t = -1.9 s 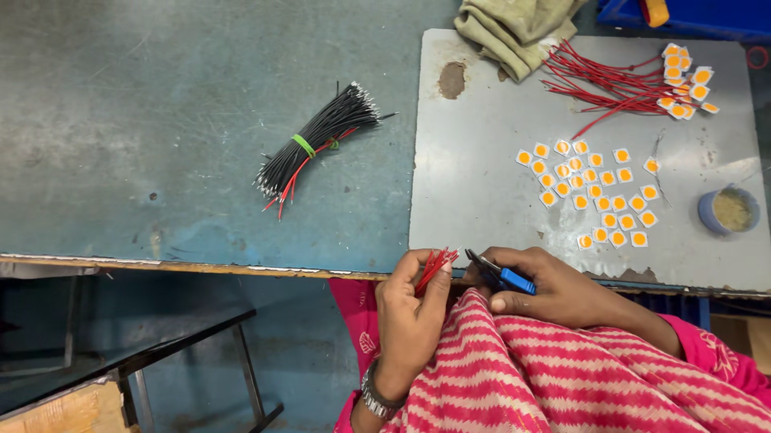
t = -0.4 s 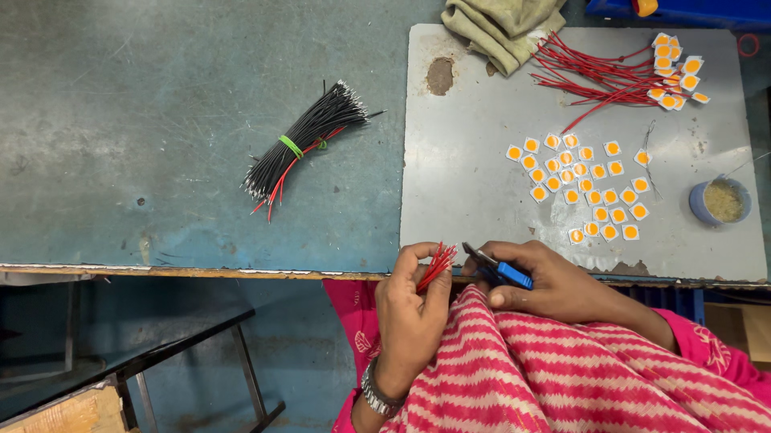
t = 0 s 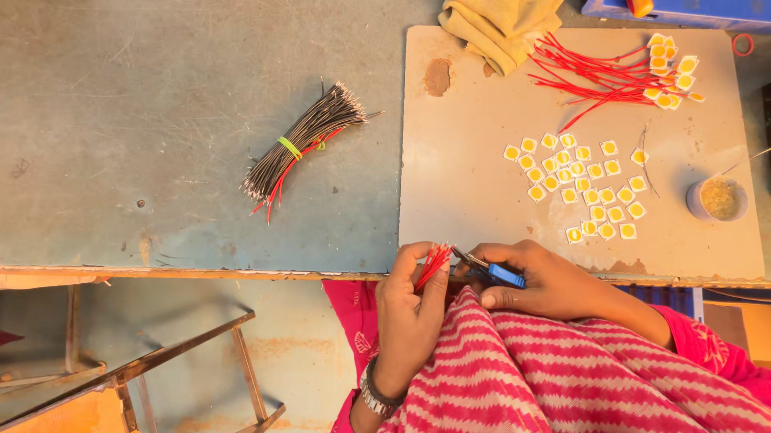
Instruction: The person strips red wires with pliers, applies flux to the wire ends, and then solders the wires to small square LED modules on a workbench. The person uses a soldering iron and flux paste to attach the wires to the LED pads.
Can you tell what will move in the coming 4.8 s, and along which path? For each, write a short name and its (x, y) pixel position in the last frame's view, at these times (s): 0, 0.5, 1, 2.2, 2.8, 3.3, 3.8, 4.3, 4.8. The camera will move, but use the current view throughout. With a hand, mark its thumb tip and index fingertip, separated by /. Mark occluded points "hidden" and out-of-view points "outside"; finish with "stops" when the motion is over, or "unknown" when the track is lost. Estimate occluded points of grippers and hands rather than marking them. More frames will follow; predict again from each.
blue-handled cutting pliers: (493, 271) (495, 277) (494, 277) (443, 285) (411, 304) (454, 307) (457, 312) (451, 314) (459, 305)
bunch of red wires: (429, 271) (430, 278) (430, 279) (375, 290) (305, 318) (368, 319) (369, 325) (362, 327) (359, 321)
left hand: (445, 262)/(441, 249) (445, 272)/(446, 260) (446, 274)/(445, 258) (388, 285)/(389, 270) (323, 305)/(329, 295) (385, 314)/(388, 293) (385, 320)/(390, 302) (377, 324)/(382, 303) (372, 317)/(358, 294)
right hand: (479, 304)/(464, 277) (481, 310)/(462, 278) (482, 315)/(467, 283) (431, 319)/(428, 298) (394, 346)/(383, 315) (444, 351)/(436, 320) (444, 353)/(437, 322) (438, 353)/(432, 321) (438, 343)/(431, 316)

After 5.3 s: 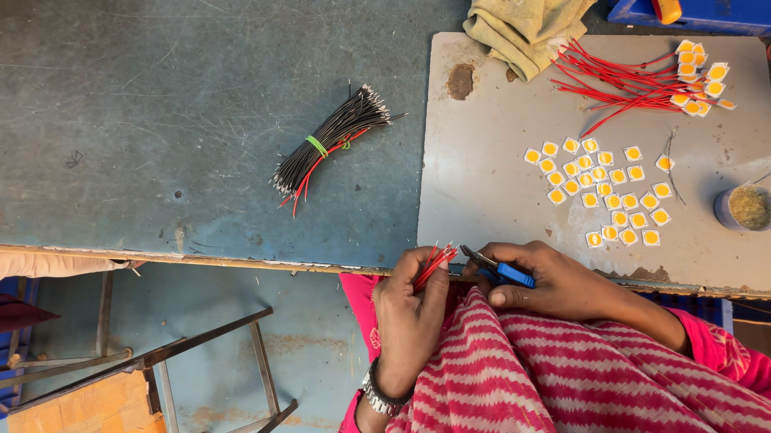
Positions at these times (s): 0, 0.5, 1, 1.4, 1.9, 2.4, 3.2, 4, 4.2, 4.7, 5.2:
blue-handled cutting pliers: (501, 269) (490, 284) (489, 287) (497, 290) (496, 285) (494, 284) (513, 289) (517, 295) (508, 300) stops
bunch of red wires: (430, 269) (422, 286) (419, 291) (422, 299) (429, 291) (428, 290) (448, 290) (458, 297) (448, 302) stops
left hand: (441, 263)/(439, 256) (434, 282)/(436, 270) (431, 287)/(429, 274) (434, 292)/(433, 281) (441, 285)/(441, 272) (439, 283)/(439, 271) (455, 287)/(448, 273) (468, 294)/(464, 283) (458, 298)/(455, 289) stops
right hand: (487, 303)/(473, 275) (479, 319)/(461, 286) (475, 318)/(468, 291) (482, 320)/(476, 297) (484, 319)/(471, 290) (479, 315)/(472, 289) (499, 322)/(493, 299) (504, 326)/(500, 304) (495, 334)/(487, 304) stops

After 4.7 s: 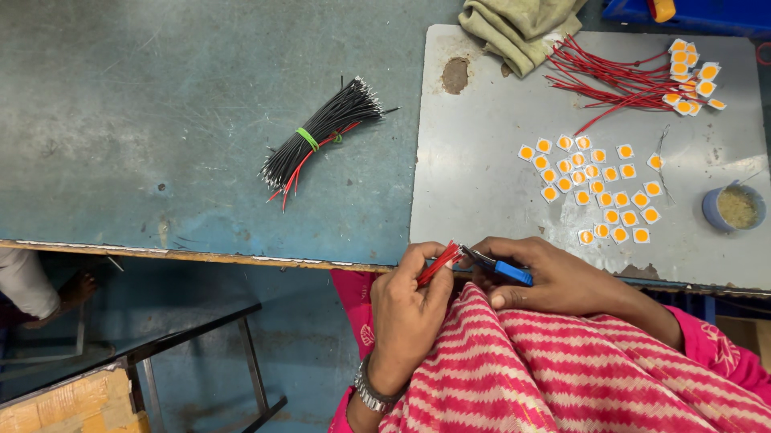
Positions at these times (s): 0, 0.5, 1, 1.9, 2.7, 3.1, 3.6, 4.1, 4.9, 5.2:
blue-handled cutting pliers: (499, 267) (496, 270) (496, 272) (494, 273) (493, 275) (500, 286) (497, 292) stops
bunch of red wires: (435, 266) (432, 269) (431, 273) (429, 273) (421, 277) (420, 285) (423, 296) stops
left hand: (445, 261)/(443, 250) (443, 266)/(440, 253) (440, 272)/(436, 260) (439, 272)/(434, 259) (432, 274)/(435, 270) (432, 282)/(433, 278) (438, 290)/(439, 286) stops
right hand: (486, 305)/(471, 272) (482, 306)/(473, 277) (483, 307)/(474, 278) (482, 308)/(476, 278) (479, 314)/(476, 287) (491, 326)/(472, 287) (485, 330)/(468, 294) (482, 328)/(470, 296) stops

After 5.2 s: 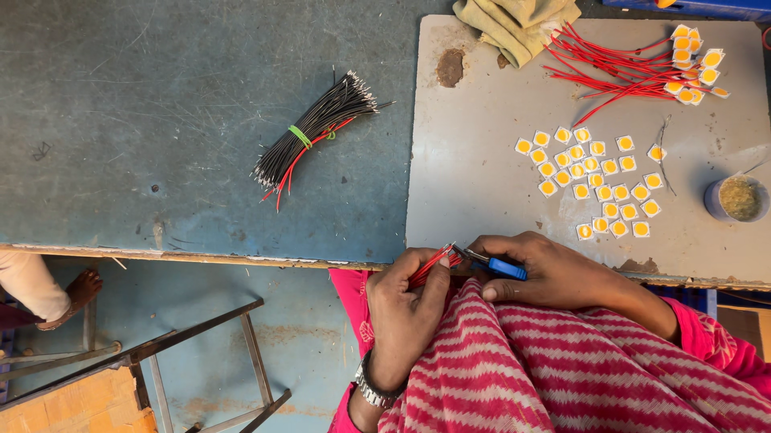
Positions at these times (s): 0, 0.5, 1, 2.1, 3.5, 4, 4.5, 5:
blue-handled cutting pliers: (493, 265) (500, 275) (507, 298) (505, 290) (454, 266) (456, 260) (459, 257) (462, 256)
bunch of red wires: (426, 268) (433, 281) (440, 306) (440, 302) (386, 274) (392, 265) (394, 261) (398, 262)
left hand: (441, 260)/(442, 257) (446, 275)/(449, 272) (453, 302)/(454, 300) (454, 300)/(455, 296) (393, 269)/(388, 266) (399, 261)/(392, 256) (401, 257)/(398, 249) (405, 257)/(400, 249)
right hand: (481, 296)/(469, 270) (488, 313)/(480, 285) (496, 340)/(493, 305) (491, 323)/(487, 300) (439, 302)/(438, 273) (440, 298)/(436, 271) (448, 290)/(437, 259) (449, 290)/(441, 260)

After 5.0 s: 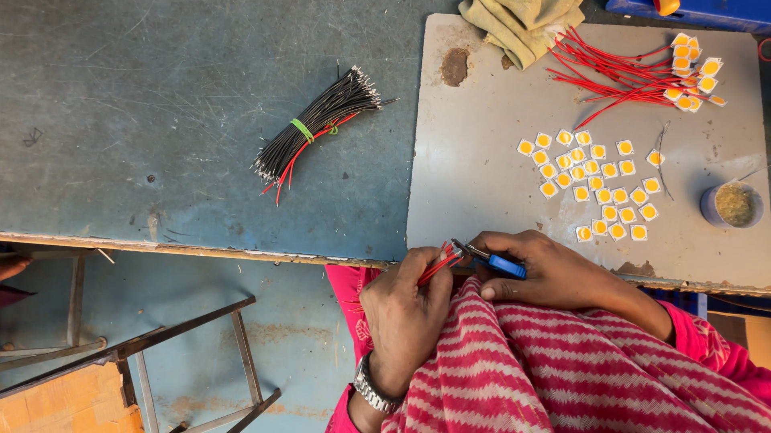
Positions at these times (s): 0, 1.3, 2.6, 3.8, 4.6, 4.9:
blue-handled cutting pliers: (494, 261) (468, 275) (477, 279) stops
bunch of red wires: (434, 267) (392, 278) (381, 286) (384, 286) (382, 288) (391, 271)
left hand: (441, 262)/(436, 254) (393, 277)/(391, 259) (403, 270)/(402, 263) (406, 269)/(409, 255) (403, 271)/(404, 253) (404, 273)/(403, 254)
right hand: (482, 295)/(471, 264) (453, 310)/(447, 280) (460, 327)/(451, 286) (464, 329)/(455, 290) (462, 322)/(455, 285) (458, 320)/(455, 285)

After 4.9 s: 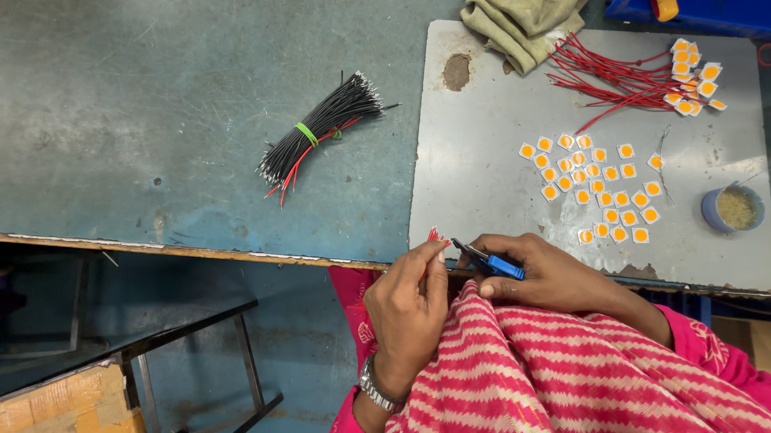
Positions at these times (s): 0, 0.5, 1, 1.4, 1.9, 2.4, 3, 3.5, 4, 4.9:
blue-handled cutting pliers: (492, 262) (485, 248) (496, 310) (500, 321) (504, 327) (491, 304) (531, 308) (521, 239) (473, 203) (447, 218)
bunch of red wires: (429, 255) (410, 253) (402, 243) (411, 184) (417, 178) (430, 165) (441, 165) (437, 166) (392, 109) (405, 250)
left hand: (438, 256)/(437, 243) (417, 245)/(406, 224) (403, 250)/(410, 243) (450, 173)/(442, 171) (461, 178)/(458, 167) (468, 165)/(467, 155) (475, 153)/(469, 154) (466, 146)/(465, 151) (415, 111)/(422, 102) (418, 257)/(420, 244)
right hand: (476, 293)/(472, 270) (471, 274)/(456, 257) (489, 334)/(469, 310) (499, 336)/(471, 316) (507, 341)/(480, 330) (485, 316)/(463, 298) (527, 323)/(502, 303) (528, 261)/(500, 202) (470, 229)/(465, 174) (448, 251)/(424, 215)

